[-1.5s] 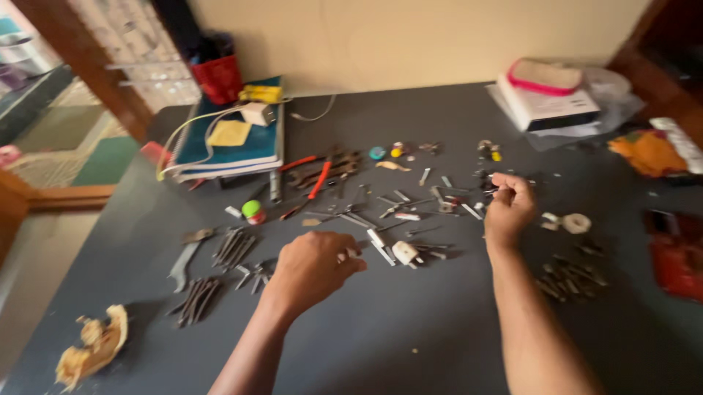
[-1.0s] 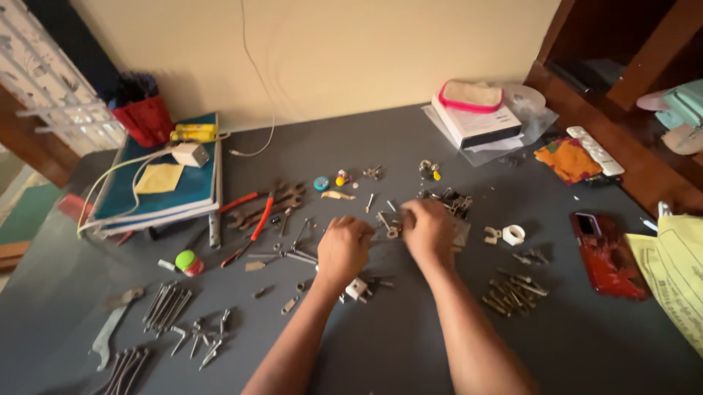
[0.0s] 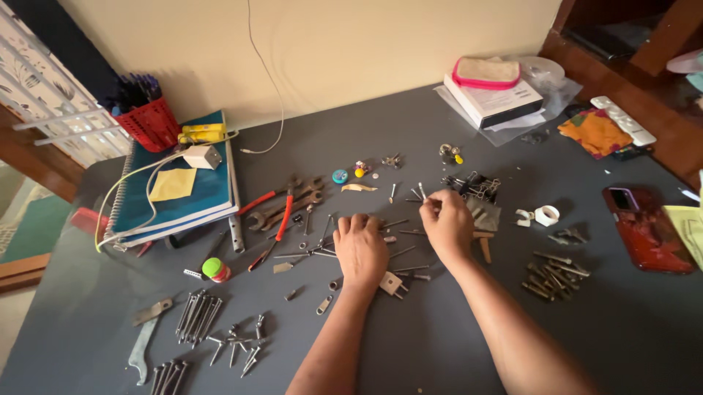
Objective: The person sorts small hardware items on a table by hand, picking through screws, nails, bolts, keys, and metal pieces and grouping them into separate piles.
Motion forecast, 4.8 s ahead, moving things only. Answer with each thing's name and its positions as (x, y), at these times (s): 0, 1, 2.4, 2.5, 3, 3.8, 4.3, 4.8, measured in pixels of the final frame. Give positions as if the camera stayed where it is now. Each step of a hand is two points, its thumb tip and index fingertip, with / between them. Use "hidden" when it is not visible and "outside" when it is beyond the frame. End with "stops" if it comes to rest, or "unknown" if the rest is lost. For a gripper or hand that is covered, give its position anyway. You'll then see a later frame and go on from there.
long silver key: (424, 195) (415, 158) stops
left hand: (375, 233)/(380, 224) (374, 235)/(374, 225) (353, 217)/(360, 211) (314, 208)/(314, 205) (302, 207)/(299, 210) (311, 212)/(306, 208) (311, 200)/(311, 199) (320, 226)/(328, 216)
right hand: (427, 200)/(432, 199) (423, 167)/(419, 166) (390, 212)/(396, 206) (393, 214)/(400, 205) (388, 217)/(393, 207) (392, 216)/(396, 209) (398, 208)/(403, 205) (400, 208)/(405, 205)

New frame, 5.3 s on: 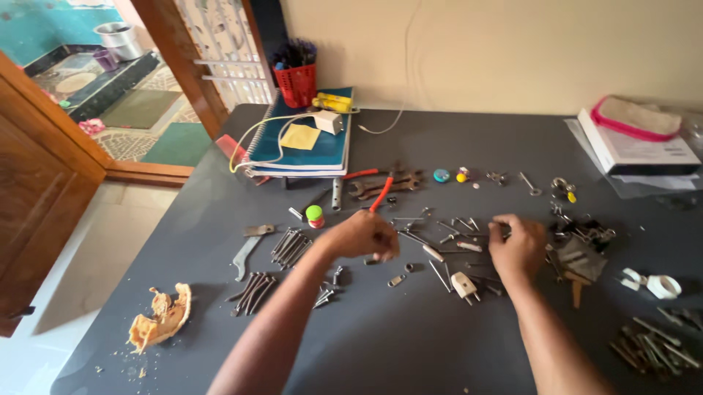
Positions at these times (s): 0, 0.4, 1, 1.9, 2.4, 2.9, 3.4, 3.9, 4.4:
bunch of thin nails: (413, 230) (413, 230) (415, 222) (417, 209) (439, 221) (454, 221) stops
left hand: (384, 247)/(391, 243) (206, 105)/(182, 76) (409, 214)/(411, 211) (414, 194)/(412, 200) (433, 208)/(437, 216) (441, 218)/(438, 220) (434, 224)/(439, 216) (421, 209)/(424, 207) (435, 218)/(442, 200)
right hand: (493, 224)/(499, 222) (491, 224)/(495, 223) (494, 225)/(498, 223) (474, 221)/(477, 218) (447, 233)/(442, 223) (454, 227)/(449, 218) (459, 226)/(454, 228) (460, 227)/(459, 233) (460, 225)/(457, 227)

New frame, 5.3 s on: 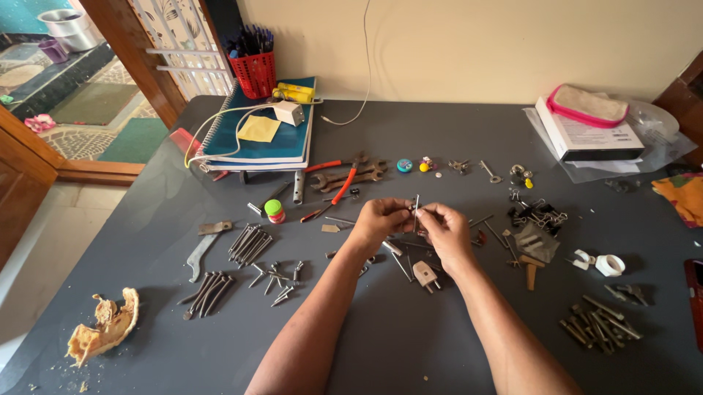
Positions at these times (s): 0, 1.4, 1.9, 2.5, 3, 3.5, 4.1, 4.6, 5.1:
bunch of thin nails: (415, 215) (414, 217) (428, 227) (421, 224) (414, 226) (415, 225) (414, 222) (344, 212) (257, 232)
left hand: (406, 212)/(413, 207) (410, 204)/(411, 194) (438, 241)/(432, 222) (428, 216)/(425, 213) (407, 200)/(422, 207) (403, 196)/(419, 205) (411, 221)/(421, 206) (357, 222)/(354, 200) (239, 231)/(251, 208)
right hand: (419, 214)/(418, 215) (455, 207)/(448, 199) (455, 204)/(448, 194) (462, 196)/(431, 186) (434, 201)/(429, 174) (453, 191)/(444, 185) (427, 215)/(415, 201) (404, 219)/(402, 196) (401, 228)/(398, 208)

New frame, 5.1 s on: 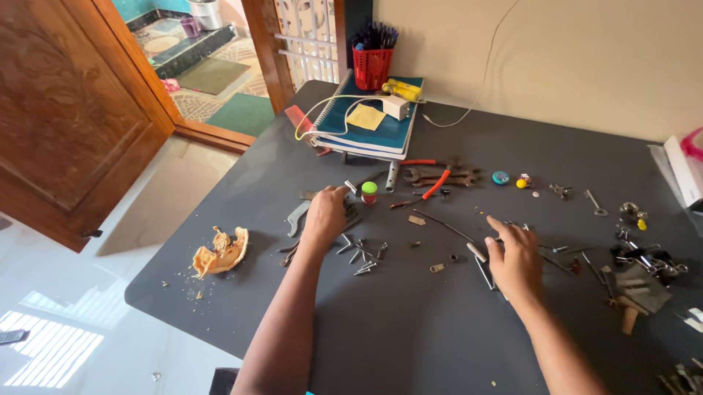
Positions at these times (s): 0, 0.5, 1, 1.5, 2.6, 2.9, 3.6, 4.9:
left hand: (334, 203)/(348, 185) (338, 200)/(343, 189) (356, 239)/(332, 181) (352, 222)/(343, 185) (370, 239)/(360, 236) (391, 287)/(394, 264) (427, 255)/(434, 248) (419, 242)/(424, 240)
right hand: (488, 240)/(490, 219) (506, 237)/(508, 221) (511, 236)/(514, 220) (509, 237)/(513, 220) (512, 238)/(514, 224) (512, 241)/(514, 227) (507, 242)/(509, 228) (448, 259)/(457, 261)

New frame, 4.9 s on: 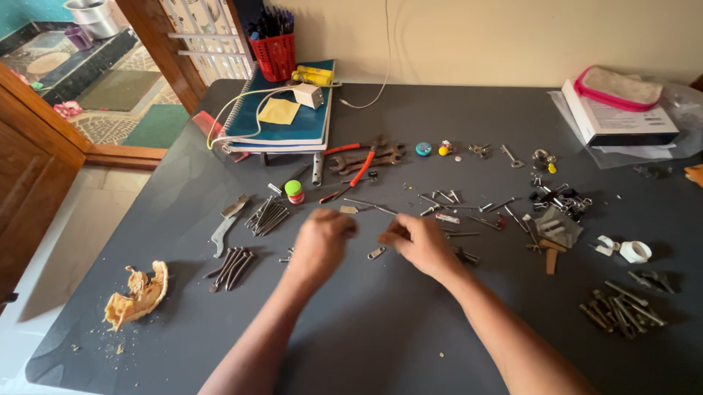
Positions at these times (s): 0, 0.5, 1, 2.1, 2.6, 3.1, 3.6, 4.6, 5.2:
metal ring nut: (384, 238) (353, 253) (320, 268) stops
small silver screw: hidden hidden hidden (442, 190) (441, 191) (481, 181) (473, 187) (627, 281) hidden
left hand: (349, 230)/(353, 226) (301, 255)/(314, 254) (320, 242)/(329, 241) (429, 191)/(424, 190) (433, 193)/(431, 187) (427, 201)/(435, 196) (426, 204)/(426, 198) (418, 206)/(423, 205) (415, 205)/(418, 201)
right hand: (382, 239)/(391, 239) (473, 199)/(471, 196) (481, 198)/(475, 191) (449, 194)/(450, 182) (442, 195)/(447, 191) (490, 184)/(495, 180) (482, 180)/(488, 175) (639, 283)/(632, 272) (472, 197)/(470, 193)

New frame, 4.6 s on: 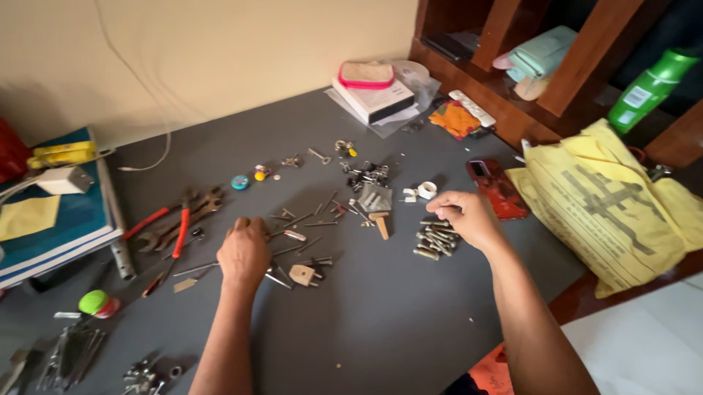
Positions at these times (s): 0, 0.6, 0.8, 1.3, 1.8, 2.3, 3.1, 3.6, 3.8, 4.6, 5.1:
tiny metal screw: hidden hidden hidden hidden hidden hidden hidden hidden hidden (287, 197) (218, 286)
left hand: (257, 238)/(263, 235) (256, 238)/(256, 233) (259, 238)/(257, 232) (254, 230)/(263, 207) (266, 231)/(262, 227) (268, 214)/(262, 215) (172, 321)/(165, 320) (168, 337)/(149, 324) (190, 357)/(155, 342) (181, 311)/(169, 309) (219, 305)/(207, 297)
right hand: (437, 210)/(430, 205) (300, 205)/(297, 203) (292, 205)/(293, 204) (291, 211)/(294, 203) (286, 207)/(291, 204) (275, 210)/(277, 208) (266, 224)/(260, 223) (273, 225)/(272, 225) (272, 227)/(272, 227) (283, 194)/(284, 191) (217, 286)/(225, 276)

